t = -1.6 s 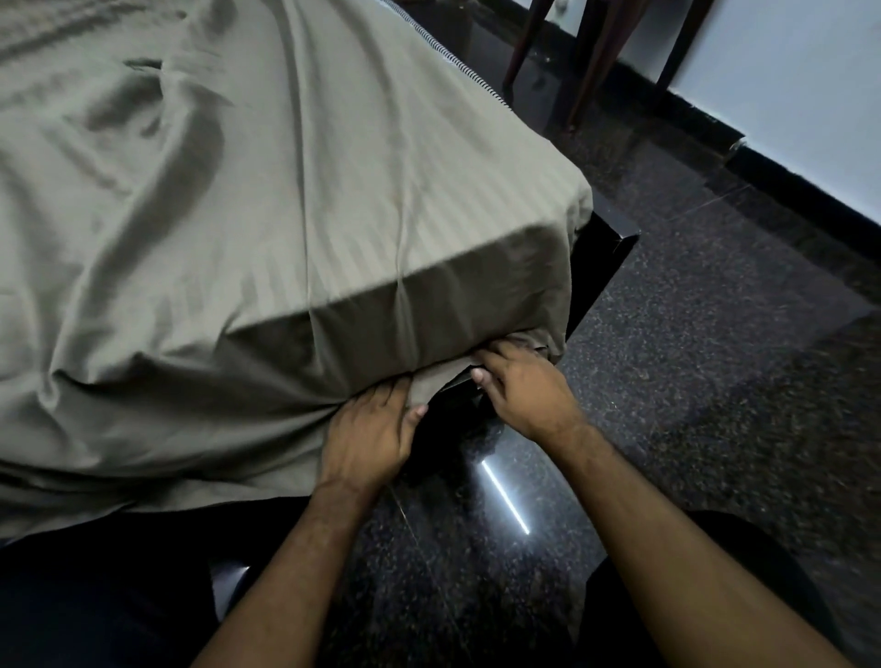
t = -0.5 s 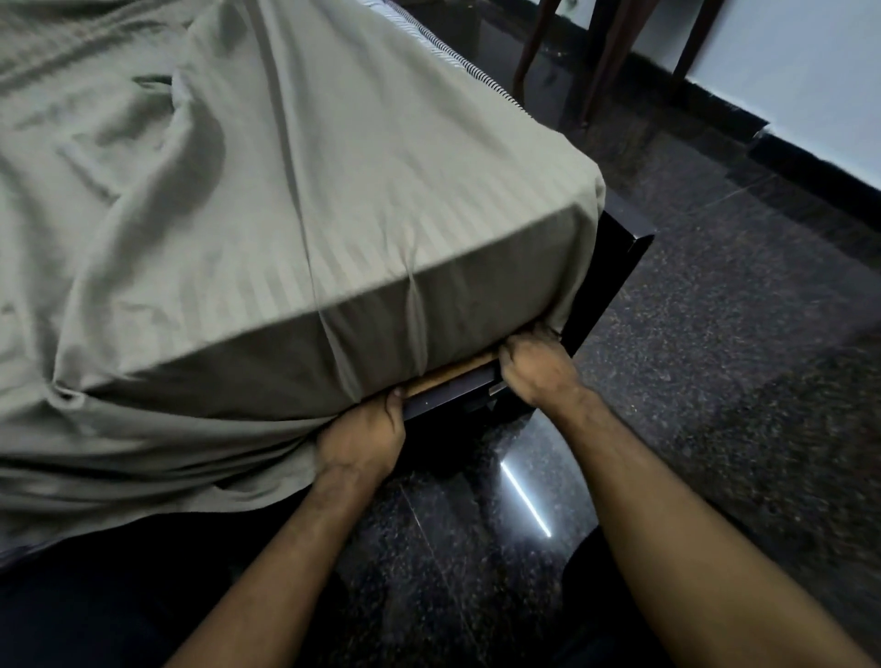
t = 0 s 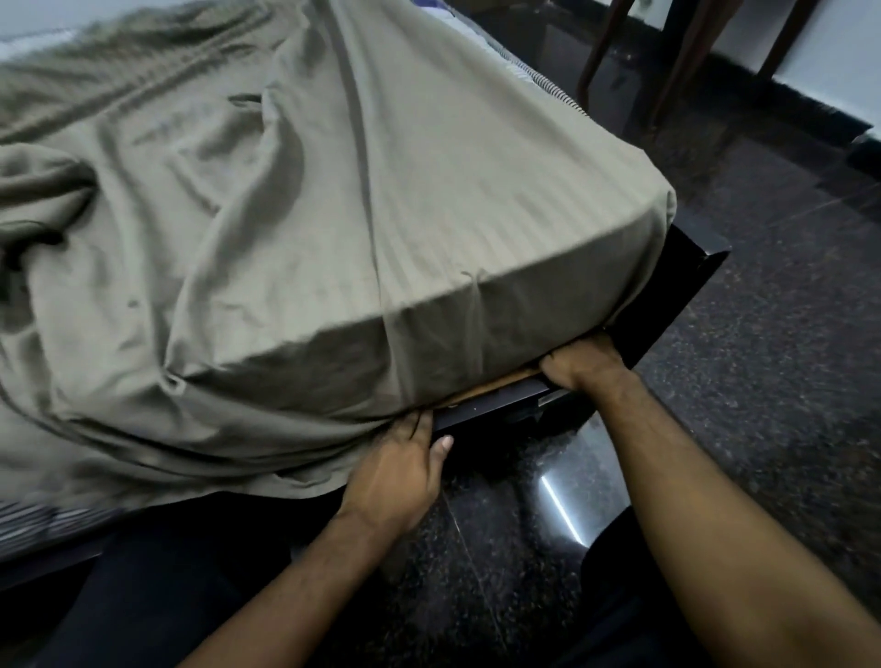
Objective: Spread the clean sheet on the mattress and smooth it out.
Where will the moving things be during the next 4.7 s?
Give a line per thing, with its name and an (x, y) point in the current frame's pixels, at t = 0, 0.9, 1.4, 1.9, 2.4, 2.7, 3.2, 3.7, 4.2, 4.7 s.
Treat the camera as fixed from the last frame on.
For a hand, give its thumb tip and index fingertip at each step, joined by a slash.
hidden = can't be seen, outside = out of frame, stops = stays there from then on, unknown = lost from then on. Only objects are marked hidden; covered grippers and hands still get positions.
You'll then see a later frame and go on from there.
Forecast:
olive-green striped bed sheet: (289, 220) (226, 228) (316, 237) (339, 231) (279, 232) (280, 239) (239, 234) (135, 240) (90, 224) (122, 218)
left hand: (446, 433)/(429, 407) (407, 450)/(386, 455) (541, 409)/(539, 362) (555, 403)/(540, 361) (511, 425)/(509, 370) (514, 429)/(511, 371) (474, 439)/(472, 380) (380, 385)/(388, 353) (229, 350)/(231, 349) (145, 370)/(146, 393)
right hand: (533, 343)/(540, 321) (502, 375)/(509, 379) (595, 365)/(592, 356) (555, 357)/(564, 366) (568, 356)/(577, 359) (568, 370)/(577, 378) (564, 369)/(570, 359) (390, 318)/(403, 316) (283, 343)/(293, 337) (243, 335)/(261, 317)

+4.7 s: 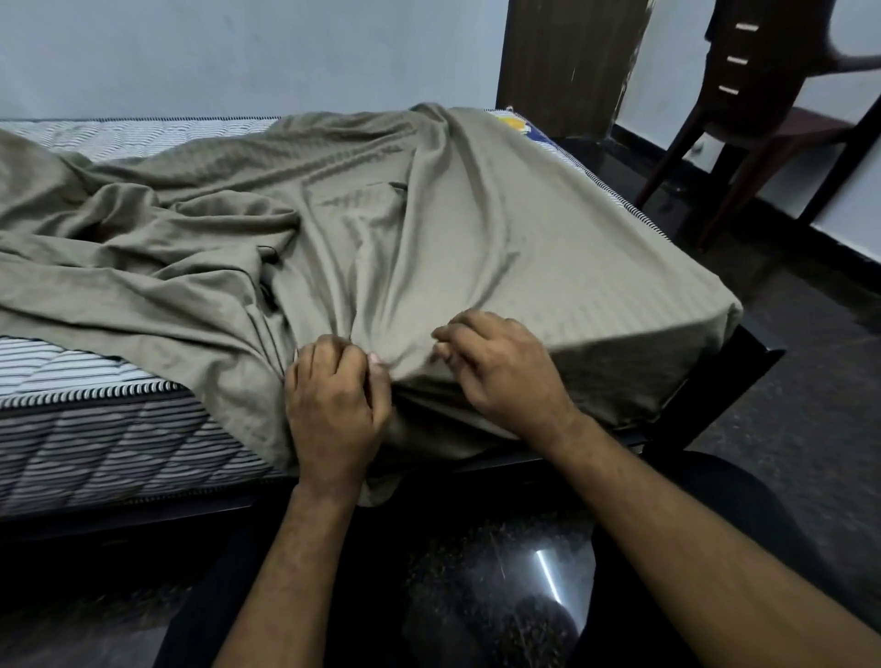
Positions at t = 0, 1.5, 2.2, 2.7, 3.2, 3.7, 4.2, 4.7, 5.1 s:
olive-green striped bed sheet: (344, 255) (301, 240) stops
left hand: (366, 355)/(358, 372) (593, 351)/(578, 354) (806, 9)/(725, 51) unknown
right hand: (441, 343)/(443, 334) (644, 346)/(661, 358) outside unknown

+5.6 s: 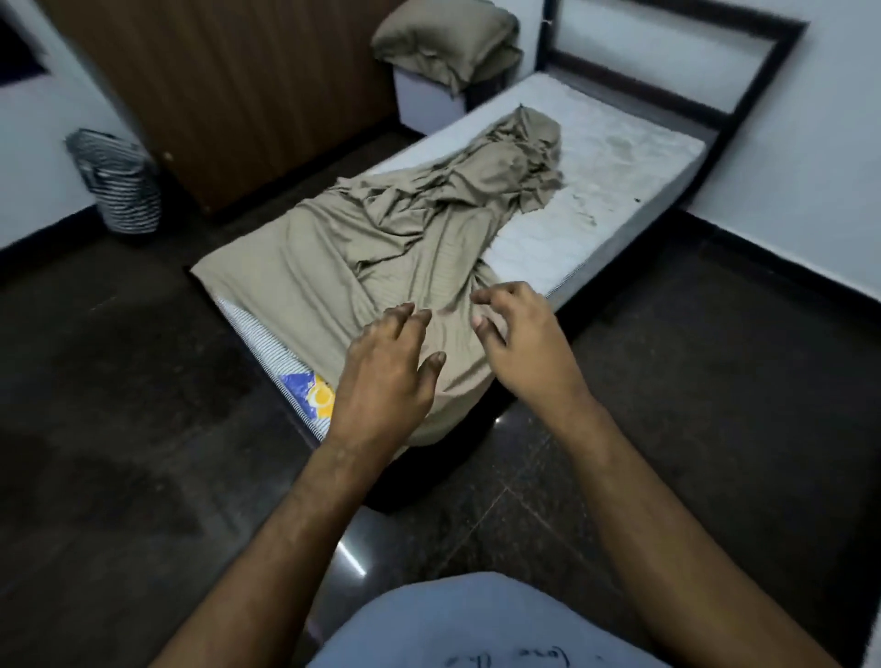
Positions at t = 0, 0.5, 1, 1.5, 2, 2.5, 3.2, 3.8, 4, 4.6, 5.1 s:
olive-green striped bed sheet: (399, 241) (399, 241) (399, 241) (399, 241) (407, 316) (403, 313) (391, 316) (372, 322) (379, 327) (376, 313) (369, 314)
left hand: (440, 356)/(423, 318) (452, 463)/(421, 428) (468, 437)/(442, 426) (452, 460)/(432, 453) (431, 432)/(414, 437) (427, 432)/(413, 437) (397, 456)/(395, 454) (358, 510)/(365, 517) (365, 511)/(373, 517) (379, 490)/(360, 481) (405, 471)/(404, 485)
right hand: (476, 318)/(474, 300) (474, 423)/(465, 391) (480, 409)/(472, 390) (452, 451)/(443, 434) (432, 437)/(432, 415) (432, 425)/(428, 419) (424, 498)/(417, 494) (416, 516)/(406, 518) (415, 529)/(395, 527) (418, 503)/(410, 503) (434, 484)/(419, 485)

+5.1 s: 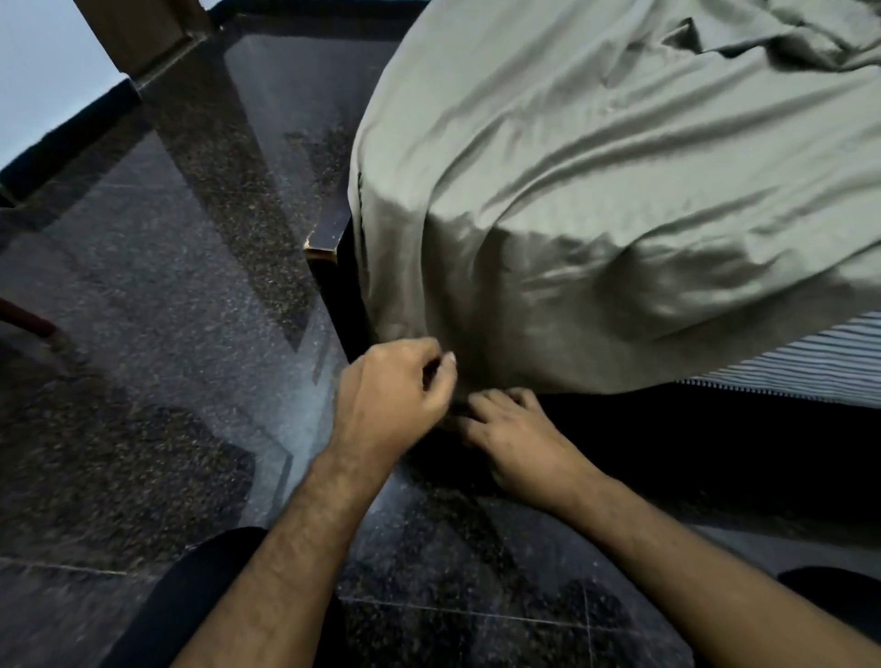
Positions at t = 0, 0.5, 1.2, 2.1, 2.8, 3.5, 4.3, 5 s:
olive-green striped bed sheet: (619, 165) (623, 190) (661, 163) (744, 228) (644, 209) (642, 230) (611, 229) (575, 233)
left hand: (451, 354)/(422, 378) (603, 420)/(597, 383) (588, 387)/(602, 341) (562, 427)/(557, 412) (507, 443)/(505, 418) (488, 408)/(492, 399) (428, 361)/(401, 354) (420, 348)/(412, 366)
right hand: (478, 459)/(453, 430) (672, 402)/(694, 405) outside outside/(871, 512) (748, 450)/(737, 468) (509, 439)/(499, 409) (518, 410)/(509, 368) (442, 385)/(452, 366)

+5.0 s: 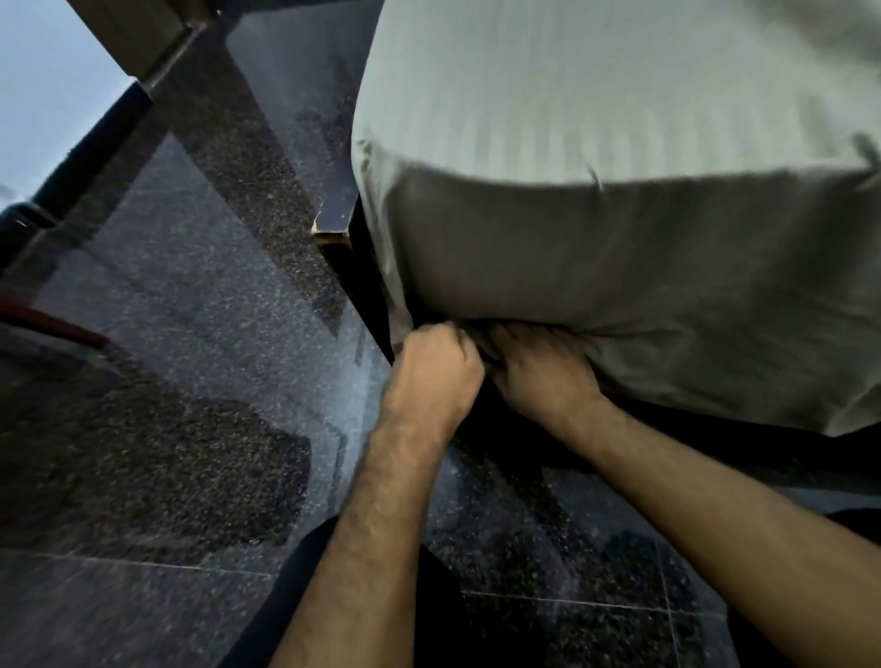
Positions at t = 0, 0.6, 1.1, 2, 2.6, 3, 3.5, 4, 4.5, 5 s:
olive-green striped bed sheet: (633, 172) (640, 171) (630, 167) (697, 119) (744, 117) (732, 130) (778, 117) (757, 114) (757, 111) (795, 62)
left hand: (457, 329)/(450, 349) (468, 344)/(467, 360) (471, 307)/(465, 303) (477, 310)/(466, 314) (515, 321)/(504, 314) (670, 384)/(692, 346) (679, 368)/(674, 356) (720, 350)/(697, 338) (727, 347)/(708, 342) (783, 364)/(776, 351)
right hand: (486, 368)/(494, 345) (532, 339)/(539, 337) (544, 340)/(525, 324) (594, 301)/(596, 291) (623, 360)/(620, 337) (761, 406)/(761, 367) (717, 370)/(715, 346) (746, 344)/(738, 350) (777, 349)/(766, 361) (849, 367)/(828, 347)

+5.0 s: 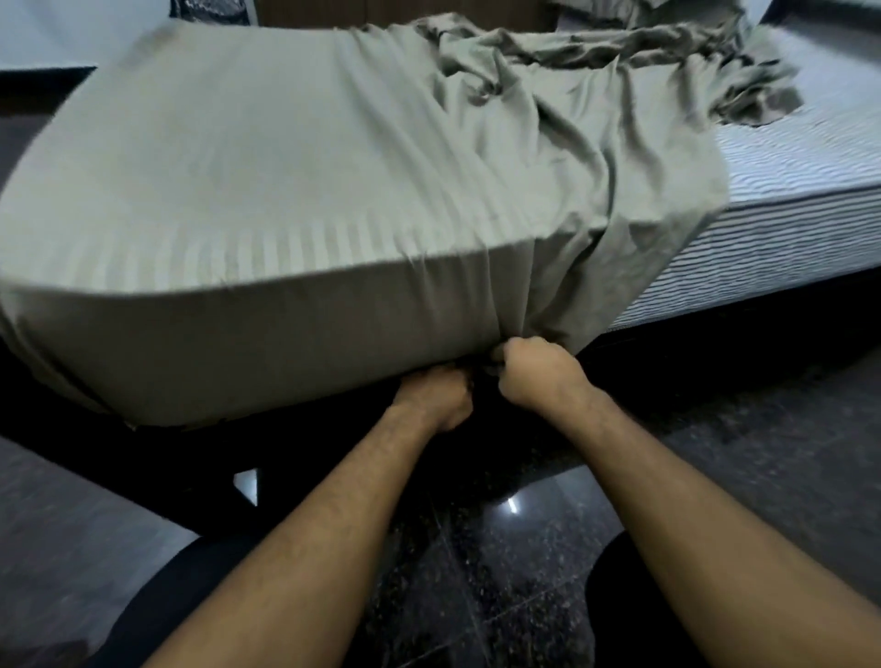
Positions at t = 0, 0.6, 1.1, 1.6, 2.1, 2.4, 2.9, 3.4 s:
olive-green striped bed sheet: (399, 186) (409, 172) (516, 144) outside outside outside outside outside
left hand: (466, 385)/(467, 375) (581, 270)/(583, 246) (720, 181)/(668, 179) outside/(846, 48) outside outside outside outside
right hand: (499, 375)/(491, 364) (631, 247)/(619, 239) (705, 164)/(725, 155) (863, 16)/outside outside outside outside outside

